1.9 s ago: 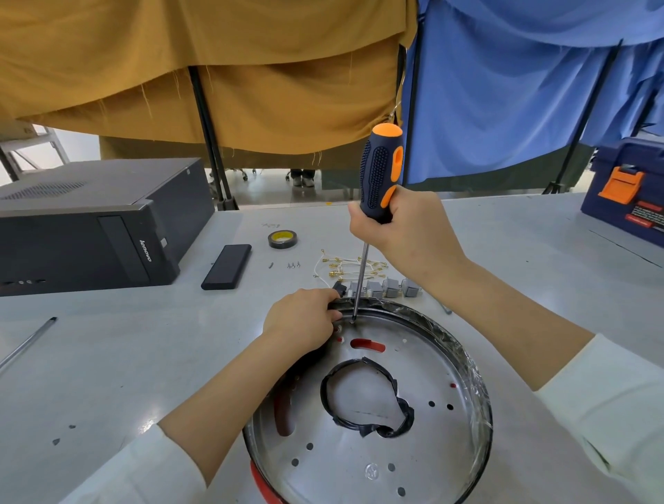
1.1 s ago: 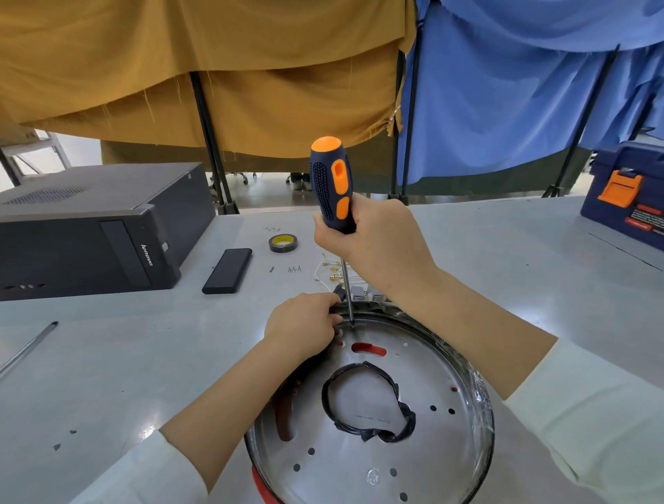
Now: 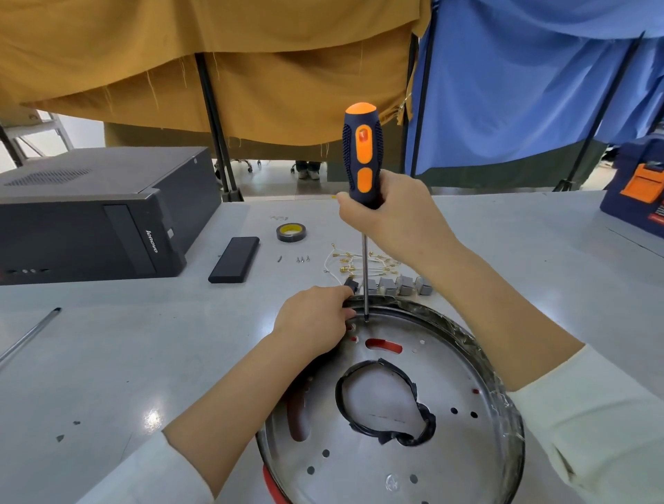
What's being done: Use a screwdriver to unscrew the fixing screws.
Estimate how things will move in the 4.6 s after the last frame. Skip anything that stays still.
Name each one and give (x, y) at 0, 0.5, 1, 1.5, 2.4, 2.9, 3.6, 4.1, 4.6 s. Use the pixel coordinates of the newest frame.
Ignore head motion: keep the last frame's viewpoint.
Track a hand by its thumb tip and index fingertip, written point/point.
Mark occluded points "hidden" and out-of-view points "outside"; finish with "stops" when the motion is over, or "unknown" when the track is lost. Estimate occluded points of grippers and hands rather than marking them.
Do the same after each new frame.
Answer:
blue and orange screwdriver: (364, 182) (389, 174) (406, 162) (405, 163) (380, 163) (392, 174) (404, 170) (396, 173) (388, 174)
round metal base plate: (390, 414) (392, 410) (403, 399) stops
left hand: (349, 301)/(346, 301) (350, 301)/(347, 302) (362, 296)/(359, 300) (361, 297)/(360, 295) stops
right hand: (338, 193)/(361, 208) (357, 179)/(367, 196) (362, 176)/(401, 188) (367, 158)/(391, 178) (337, 178)/(378, 193) (345, 180)/(379, 195) (357, 172)/(387, 191) (396, 177)/(368, 176) (389, 193)/(364, 193)

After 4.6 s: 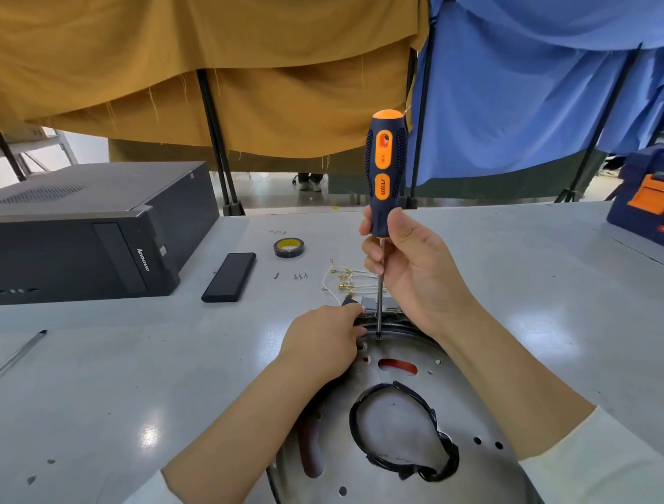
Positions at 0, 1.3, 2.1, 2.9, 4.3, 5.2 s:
blue and orange screwdriver: (385, 192) (393, 189) (400, 188) stops
left hand: (361, 318)/(357, 316) (360, 318)/(352, 319) (361, 318)/(354, 320) (361, 319)/(355, 315) (365, 327)/(378, 322) (384, 330)/(375, 326)
right hand: (386, 212)/(360, 212) (402, 207)/(365, 216) (378, 193)/(379, 207) (420, 189)/(362, 210) (383, 191)/(376, 201) (377, 204)/(383, 207)

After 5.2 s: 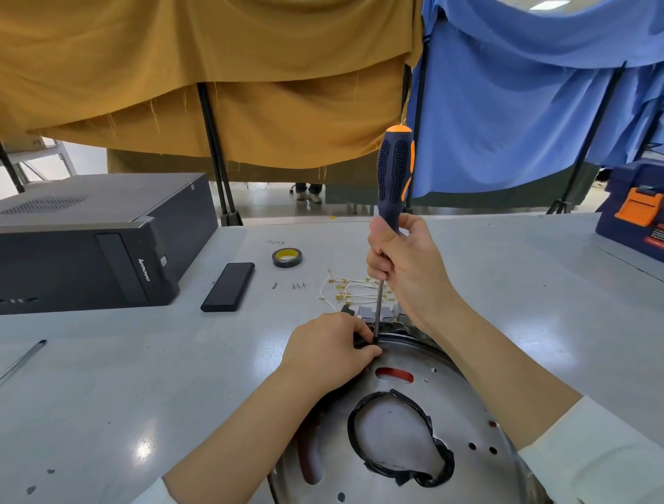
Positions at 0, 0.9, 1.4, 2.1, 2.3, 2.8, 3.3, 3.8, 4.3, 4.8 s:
blue and orange screwdriver: (391, 200) (376, 201) (391, 198) (405, 200) (411, 205) (432, 208) (533, 140) (385, 330) (379, 324) (385, 314)
round metal base plate: (403, 441) (402, 442) (403, 442) (401, 443) (400, 442) (400, 441) (392, 443) (399, 444) (396, 445) (391, 450)
small fixing screw: (376, 346) hidden hidden hidden hidden hidden hidden (291, 327) hidden hidden
left hand: (380, 339)/(371, 335) (378, 337)/(370, 335) (378, 337)/(371, 338) (380, 342)/(367, 341) (379, 336)/(364, 328) (376, 341)/(366, 341) (329, 298)/(325, 297) (289, 325)/(290, 325) (272, 300)/(280, 301) (286, 282)/(289, 286)
right hand: (373, 217)/(379, 220) (373, 214)/(360, 226) (365, 220)/(366, 227) (360, 219)/(368, 235) (358, 222)/(370, 244) (369, 217)/(388, 250) (422, 167)/(408, 177) (372, 338)/(369, 311) (367, 344)/(357, 317) (369, 339)/(358, 315)

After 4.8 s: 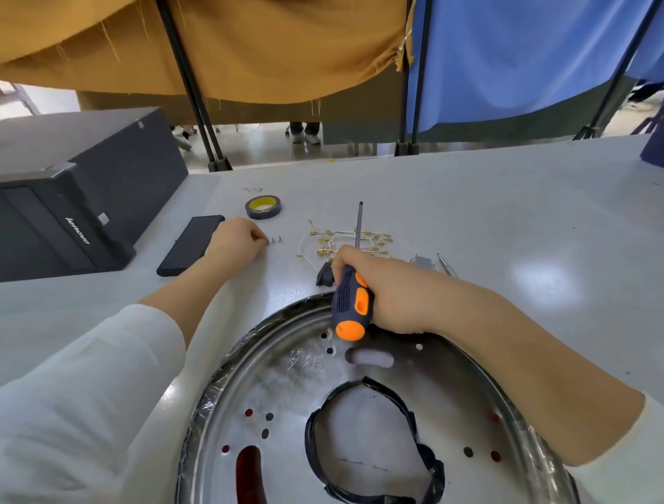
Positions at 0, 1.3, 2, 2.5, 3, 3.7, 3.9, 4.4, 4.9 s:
blue and orange screwdriver: (353, 291) (507, 291) (484, 274) stops
round metal base plate: (376, 442) (376, 431) (384, 415) (442, 326) (474, 356) (463, 383) (436, 374) (427, 368) (433, 359)
red plastic ring housing: outside outside outside (322, 435) (196, 397) (177, 403) (187, 394) (194, 384) (210, 372)
left hand: (259, 237)/(265, 241) (315, 315)/(325, 309) (271, 292)/(294, 311) (242, 335)/(280, 313) (149, 314)/(186, 291) (172, 300)/(202, 291) (178, 294)/(208, 283) (186, 282)/(213, 275) (203, 275)/(226, 266)
right hand: (350, 308)/(334, 280) (498, 299)/(501, 284) (441, 294)/(461, 316) (499, 281)/(503, 308) (519, 280)/(520, 299) (516, 287)/(529, 311) (494, 284)/(502, 300) (469, 286)/(486, 298) (477, 278)/(492, 285)

